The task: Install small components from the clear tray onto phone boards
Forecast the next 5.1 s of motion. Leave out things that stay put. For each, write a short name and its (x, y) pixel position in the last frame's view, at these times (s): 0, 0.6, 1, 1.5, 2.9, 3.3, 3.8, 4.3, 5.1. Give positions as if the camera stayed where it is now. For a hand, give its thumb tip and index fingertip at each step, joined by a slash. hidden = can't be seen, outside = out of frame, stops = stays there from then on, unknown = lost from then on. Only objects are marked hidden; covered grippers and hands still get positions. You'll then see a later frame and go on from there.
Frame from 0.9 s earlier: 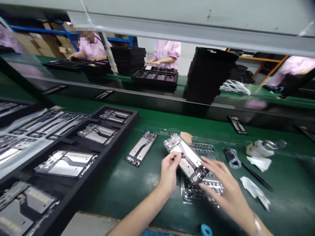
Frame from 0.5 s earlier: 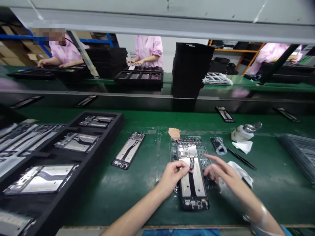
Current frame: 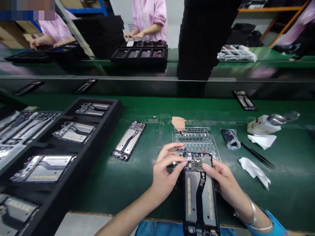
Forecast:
phone assembly with exposed board: (201, 195) (199, 198) (198, 197) (197, 197) (197, 168) (188, 181) (188, 181) (191, 145) (221, 102)
left hand: (184, 162)/(189, 163) (185, 172)/(196, 171) (185, 169)/(194, 169) (198, 176)/(196, 170) (197, 188)/(203, 159) (185, 169)/(218, 179) (184, 160)/(216, 175) (180, 152)/(168, 131) (187, 166)/(194, 156)
right hand: (203, 166)/(200, 170) (196, 173)/(194, 178) (196, 171)/(195, 176) (197, 166)/(198, 168) (212, 155)/(208, 158) (213, 162)/(211, 168) (211, 159)/(208, 160) (198, 164)/(196, 153) (203, 169)/(206, 171)

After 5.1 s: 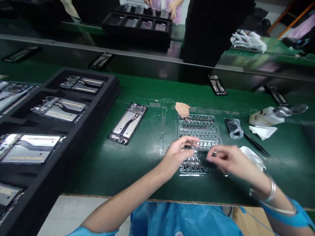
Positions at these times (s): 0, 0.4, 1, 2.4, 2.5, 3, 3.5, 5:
small black camera component: hidden hidden (198, 156) (203, 161) (201, 161) (202, 159) (200, 155) (135, 105)
left hand: (194, 152)/(202, 142) (198, 153)/(201, 150) (197, 149)/(194, 158) (202, 157)/(197, 165) (203, 157)/(197, 164) (204, 157)/(199, 163) (201, 153)/(196, 159) (131, 104)/(133, 107)
right hand: (208, 156)/(210, 158) (204, 166)/(206, 170) (205, 158)/(204, 161) (234, 137)/(233, 139) (234, 138)/(233, 139) (231, 141)/(228, 140) (204, 159)/(201, 157) (157, 126)/(154, 126)

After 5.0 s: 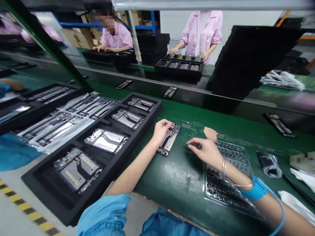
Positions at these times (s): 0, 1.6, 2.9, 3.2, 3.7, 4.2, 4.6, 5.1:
phone assembly with exposed board: (170, 92) (175, 89) (223, 159) outside (301, 234) (289, 230) (271, 220) (248, 204)
small black camera component: (173, 125) hidden (232, 198) (227, 187) hidden hidden hidden hidden
left hand: (171, 123)/(171, 126) (158, 133)/(163, 137) (238, 199)/(224, 194) (226, 187)/(225, 192) (237, 183)/(245, 186) (230, 182)/(239, 183) (241, 185)/(232, 175) (235, 182)/(230, 177)
right hand: (189, 145)/(187, 145) (175, 99)/(175, 95) unknown

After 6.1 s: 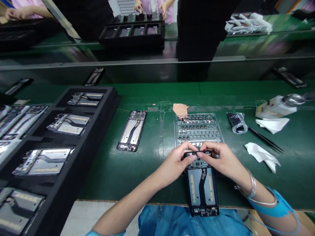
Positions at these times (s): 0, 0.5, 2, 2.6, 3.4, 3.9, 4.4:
phone assembly with exposed board: (201, 184) (202, 185) (189, 168) (190, 127) (215, 70) stops
left hand: (198, 156)/(197, 153) (199, 156)/(196, 155) (181, 146)/(213, 160) (184, 141)/(167, 118) unknown
right hand: (197, 153)/(203, 157) (197, 154)/(203, 159) (212, 147)/(210, 152) (201, 138)/(198, 130) (214, 137)/(207, 136) (202, 166)/(202, 170) (207, 165)/(202, 167)

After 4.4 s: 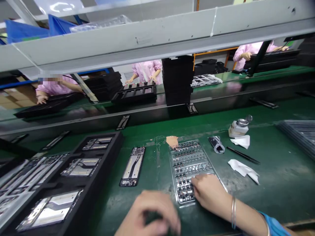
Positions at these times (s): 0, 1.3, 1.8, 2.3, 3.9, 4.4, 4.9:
left hand: (173, 206)/(175, 211) (190, 173)/(192, 175) unknown

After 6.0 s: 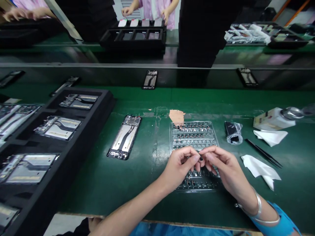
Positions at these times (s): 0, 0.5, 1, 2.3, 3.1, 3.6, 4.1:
white cleaning wipe: (261, 170) (261, 170) (261, 170) (306, 112) (208, 163) (212, 165) (236, 166)
right hand: (205, 155)/(200, 155) (203, 156)/(199, 155) (271, 163)/(275, 163) (295, 114)/(302, 110) (218, 169)/(206, 162) (221, 174)/(210, 166) (238, 146)/(236, 144)

